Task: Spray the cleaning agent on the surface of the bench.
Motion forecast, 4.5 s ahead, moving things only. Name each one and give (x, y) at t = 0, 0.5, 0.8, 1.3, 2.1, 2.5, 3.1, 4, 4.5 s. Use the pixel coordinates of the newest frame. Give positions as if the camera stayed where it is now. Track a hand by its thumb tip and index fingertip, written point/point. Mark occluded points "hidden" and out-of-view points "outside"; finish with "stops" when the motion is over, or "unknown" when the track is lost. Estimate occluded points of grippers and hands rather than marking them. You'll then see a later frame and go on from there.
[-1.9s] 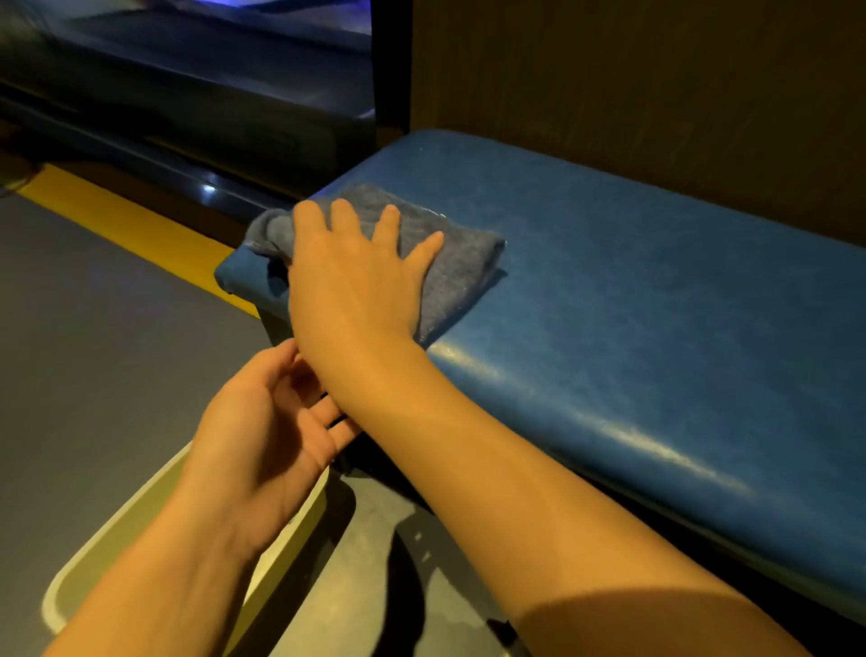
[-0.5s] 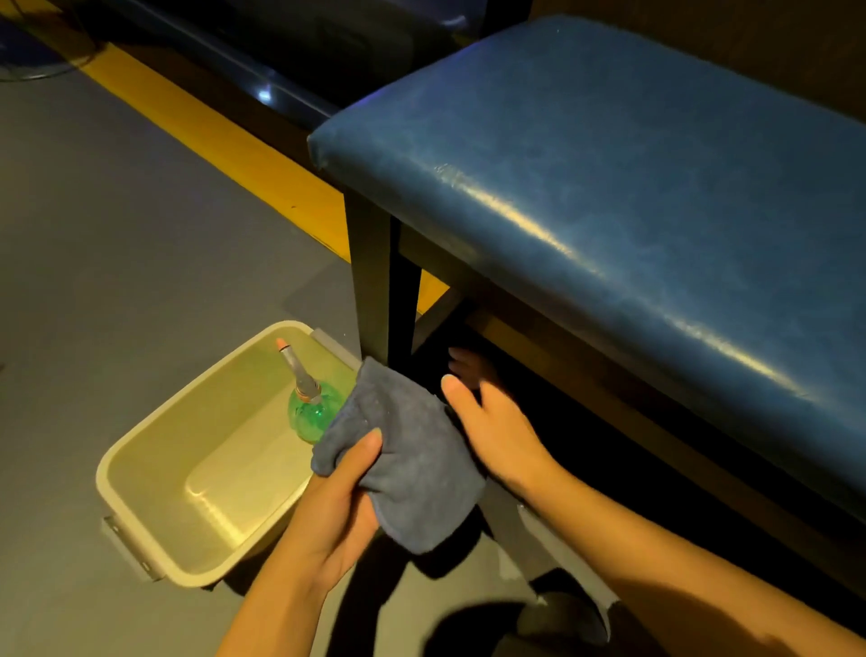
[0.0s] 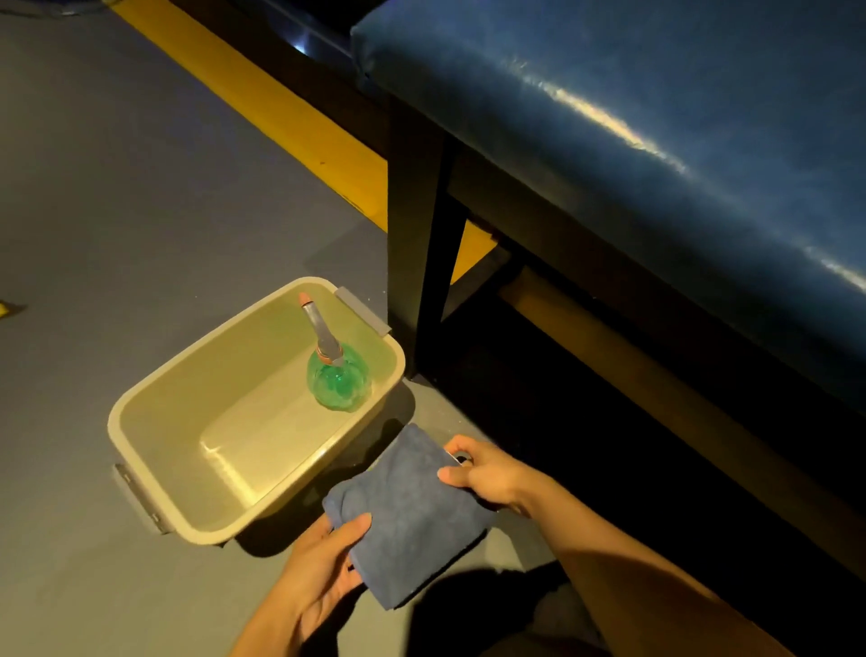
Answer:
blue-grey rag: (406, 515) (381, 544) (382, 541) (409, 521) stops
teal spray bottle: (336, 370) (336, 370) (336, 370) (336, 370) (323, 368) (303, 332) hidden outside outside
left hand: (375, 516)/(381, 501) (351, 551)/(352, 546) (332, 552)/(337, 561) (255, 347)/(273, 348) (284, 371)/(308, 384) (274, 335)/(306, 342) unknown
right hand: (435, 471)/(439, 469) (420, 502)/(409, 493) (429, 488)/(428, 493) (350, 318)/(351, 311) (311, 319)/(318, 319) (254, 206)/(287, 227) unknown

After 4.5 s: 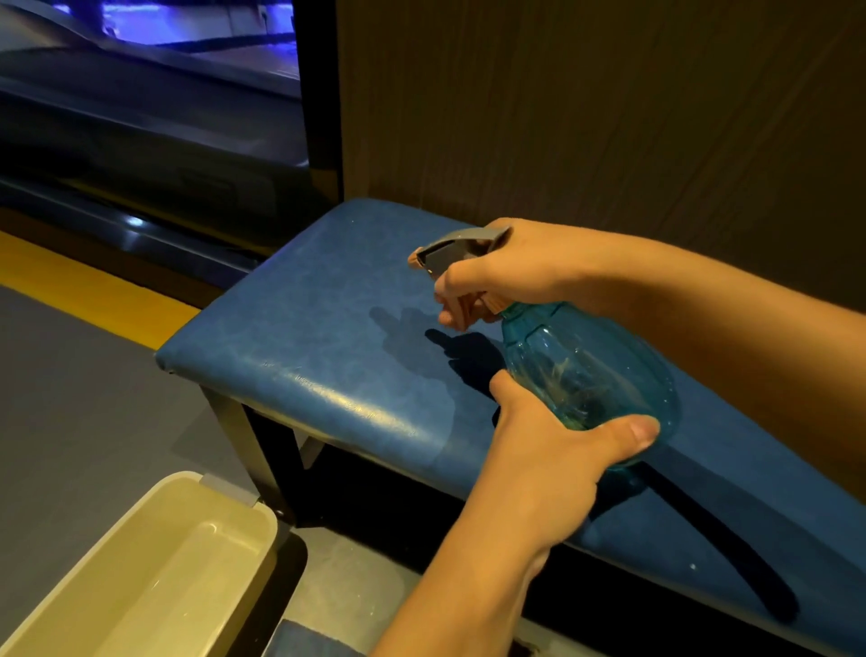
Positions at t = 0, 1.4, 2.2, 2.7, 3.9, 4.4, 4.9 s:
teal spray bottle: (568, 355) (646, 398) (688, 441) (659, 434) outside outside outside
left hand: (657, 421)/(555, 349) (736, 494)/(629, 399) (784, 560)/(673, 435) (763, 537)/(663, 436) outside outside outside
right hand: (431, 286)/(437, 301) (521, 286)/(515, 307) (591, 298)/(590, 337) (572, 310)/(557, 324) outside outside outside

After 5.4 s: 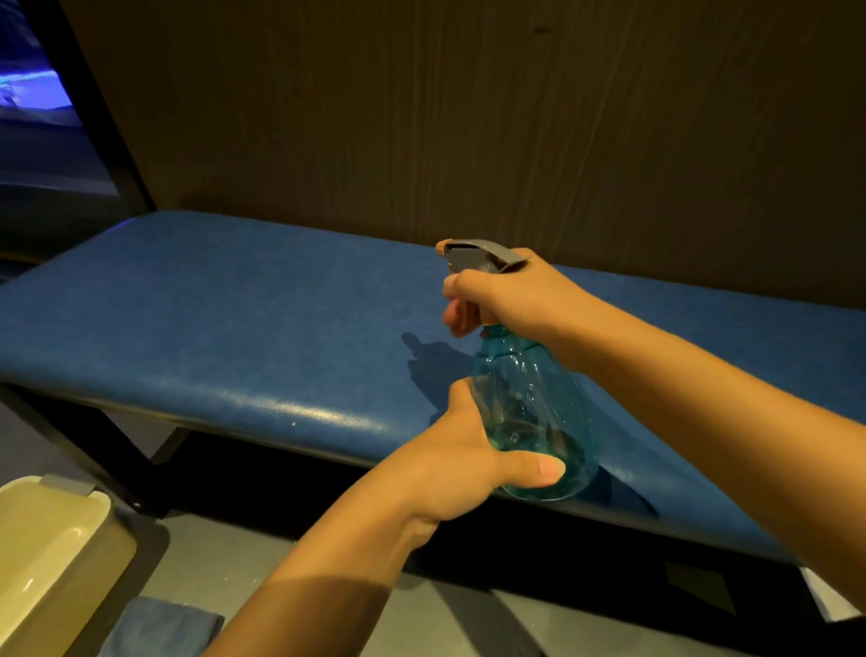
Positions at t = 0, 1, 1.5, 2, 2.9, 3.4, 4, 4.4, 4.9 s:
teal spray bottle: (526, 393) (710, 468) (813, 508) (823, 501) outside outside outside outside outside
left hand: (566, 464)/(513, 380) (763, 569)/(690, 447) (863, 608)/(769, 478) outside/(796, 469) outside outside outside outside outside
right hand: (445, 286)/(434, 295) (599, 315)/(585, 299) (706, 339)/(686, 306) (744, 341)/(721, 349) (862, 384)/(825, 409) outside outside outside outside

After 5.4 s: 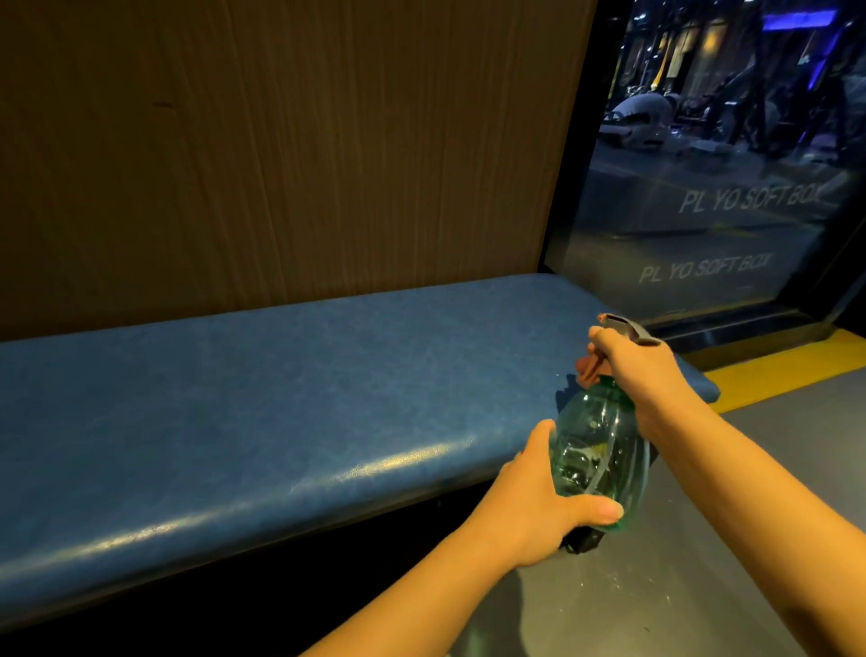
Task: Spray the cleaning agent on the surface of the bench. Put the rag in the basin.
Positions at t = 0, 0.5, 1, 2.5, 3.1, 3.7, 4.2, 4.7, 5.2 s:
teal spray bottle: (601, 436) (546, 468) (440, 410) outside outside outside outside outside outside
left hand: (623, 508)/(586, 435) (577, 565)/(536, 447) (397, 435)/(437, 454) outside outside outside outside outside outside
right hand: (585, 332)/(587, 339) (526, 353)/(518, 362) (402, 281)/(401, 252) outside outside outside outside outside outside

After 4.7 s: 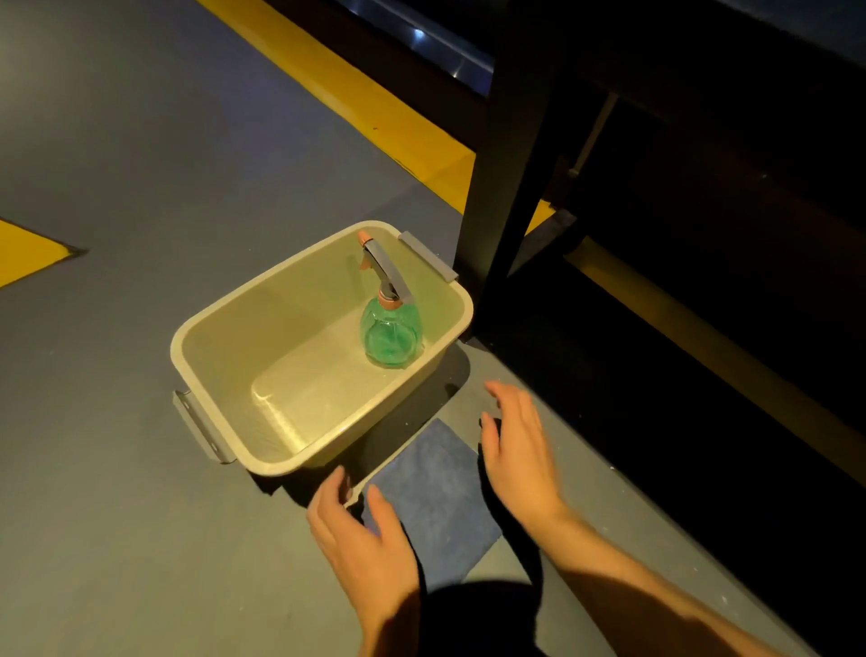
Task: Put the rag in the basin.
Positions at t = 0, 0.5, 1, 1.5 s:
blue-grey rag: (436, 504) (429, 502) (413, 441) (305, 377)
left hand: (369, 485)/(336, 463) (409, 515)/(407, 530) (390, 459)/(379, 453) (289, 366)/(287, 368)
right hand: (487, 412)/(484, 380) (471, 479)/(474, 466) (450, 424)/(433, 409) (340, 355)/(325, 351)

